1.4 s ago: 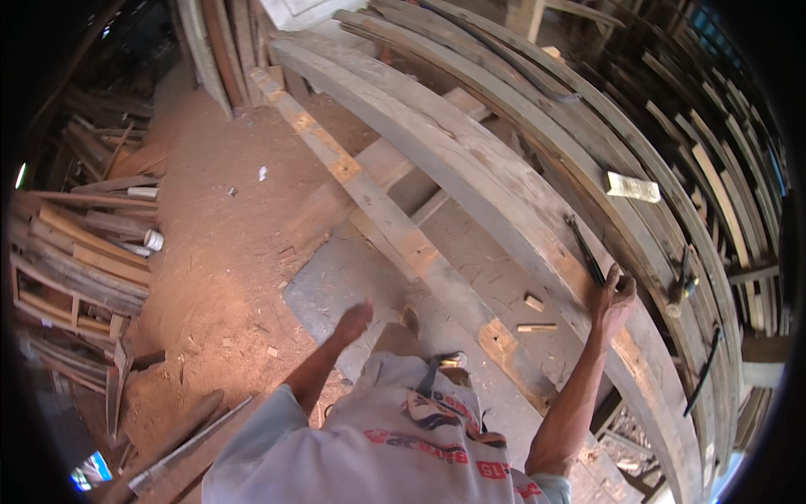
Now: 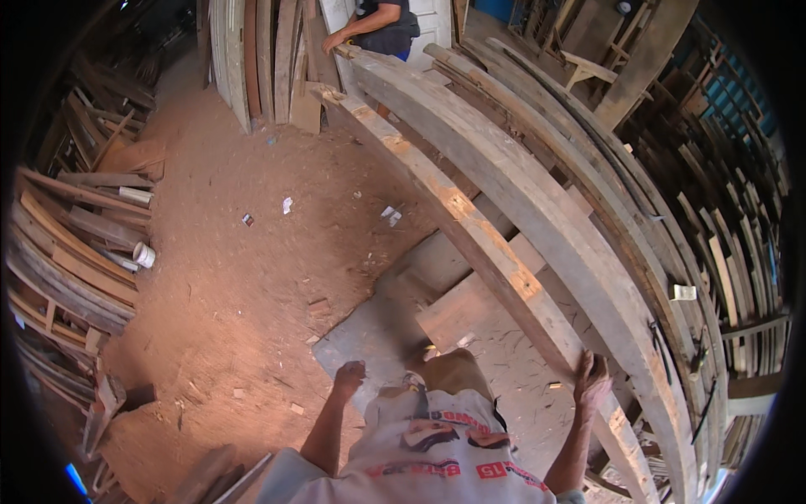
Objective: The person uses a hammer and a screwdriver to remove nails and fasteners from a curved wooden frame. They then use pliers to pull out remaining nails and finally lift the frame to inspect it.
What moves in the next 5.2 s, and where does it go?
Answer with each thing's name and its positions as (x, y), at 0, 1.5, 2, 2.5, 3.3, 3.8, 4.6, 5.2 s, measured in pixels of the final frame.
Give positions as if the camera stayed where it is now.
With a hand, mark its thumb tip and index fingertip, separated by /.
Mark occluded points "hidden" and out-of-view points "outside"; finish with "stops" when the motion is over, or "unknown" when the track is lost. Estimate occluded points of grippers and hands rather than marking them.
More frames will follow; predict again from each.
long wooden plank with notched edge: (535, 302) (489, 273) (558, 361) (556, 374) (611, 426) (624, 470) (645, 497) (605, 487)
left hand: (363, 362)/(364, 364) (417, 185)/(434, 149) (419, 209)/(452, 180) (420, 205)/(449, 176) (599, 424)/(603, 419) (637, 464)/(641, 462) outside (635, 483)/(613, 480)
right hand: (588, 353)/(596, 352) (539, 331)/(559, 329) (529, 310)/(552, 316) (465, 403)/(488, 411) (471, 466)/(466, 468) outside outside outside

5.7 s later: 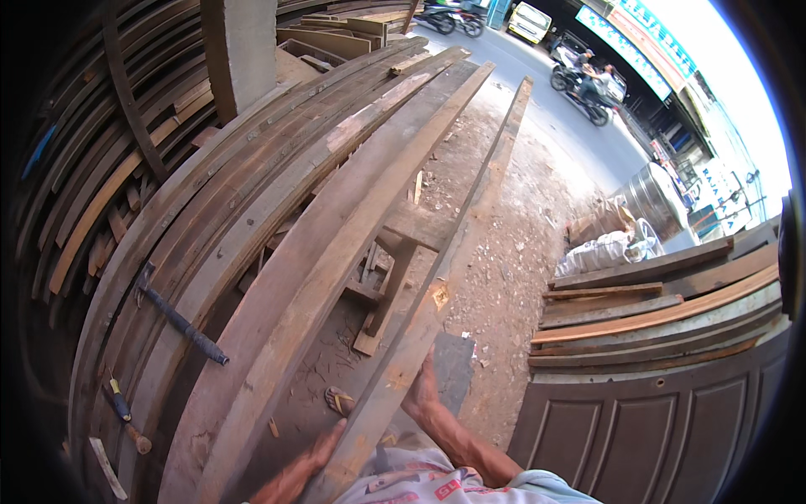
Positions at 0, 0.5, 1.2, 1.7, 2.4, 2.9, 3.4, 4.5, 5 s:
long wooden plank with notched edge: (393, 375) (361, 365) (356, 383) (340, 425) outside outside outside hidden hidden
left hand: (336, 421)/(343, 430) (304, 410)/(307, 423) (326, 434)/(310, 439) (316, 424)/(305, 428) outside outside outside unknown
right hand: (434, 348)/(400, 340) (392, 338)/(361, 335) (437, 408)/(432, 403) (430, 415)/(409, 387) (349, 474)/(331, 457) (245, 496)/(225, 475) (192, 494)/(177, 472) outside unknown

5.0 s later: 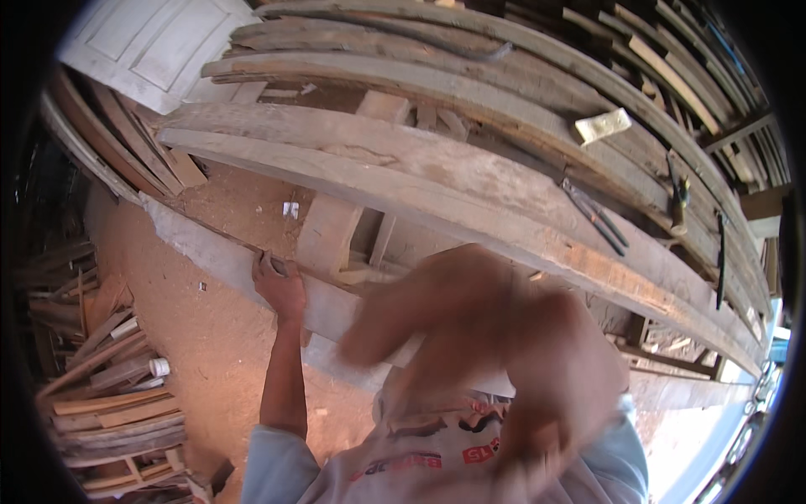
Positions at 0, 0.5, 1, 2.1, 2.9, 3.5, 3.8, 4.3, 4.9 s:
long wooden plank with notched edge: (346, 318) (411, 339) (408, 319) (396, 254) stops
long ribbed steel crowbar: (409, 33) (409, 33) (393, 36) (377, 278) (416, 316) (340, 303) (207, 475) (128, 404) (122, 334)
left hand: (289, 262)/(266, 251) (301, 270)/(285, 260) (308, 263)/(290, 255) (373, 381)/(376, 374) (429, 345)/(440, 355) (344, 429)/(366, 413) (265, 452)/(248, 422) (186, 353)/(179, 352) (208, 290)/(198, 285)
right hand: (475, 397)/(461, 308) (466, 57)/(473, 33) (478, 76)/(468, 53) (418, 449)/(440, 452) (469, 442)/(477, 441) (422, 410)/(427, 392) outside/(306, 467) outside (145, 498)/(124, 459)

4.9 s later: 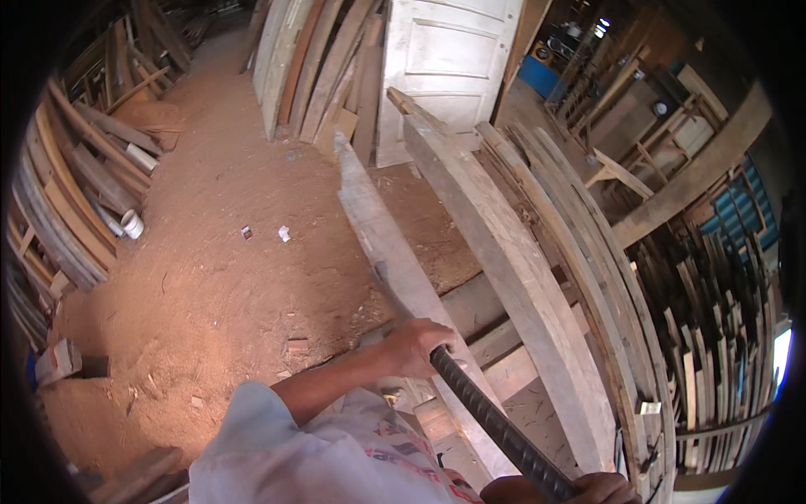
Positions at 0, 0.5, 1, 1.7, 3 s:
long ribbed steel crowbar: (463, 384) (437, 294) (390, 194) (381, 164) (388, 185)
left hand: (457, 366)/(450, 351) (441, 292)/(426, 287) (409, 207)/(393, 208) (391, 188)/(383, 184) (401, 199)/(393, 195)
right hand: outside (575, 468)/(571, 423) (597, 302)/(575, 234) (669, 272)/(638, 194) (639, 330)/(607, 257)

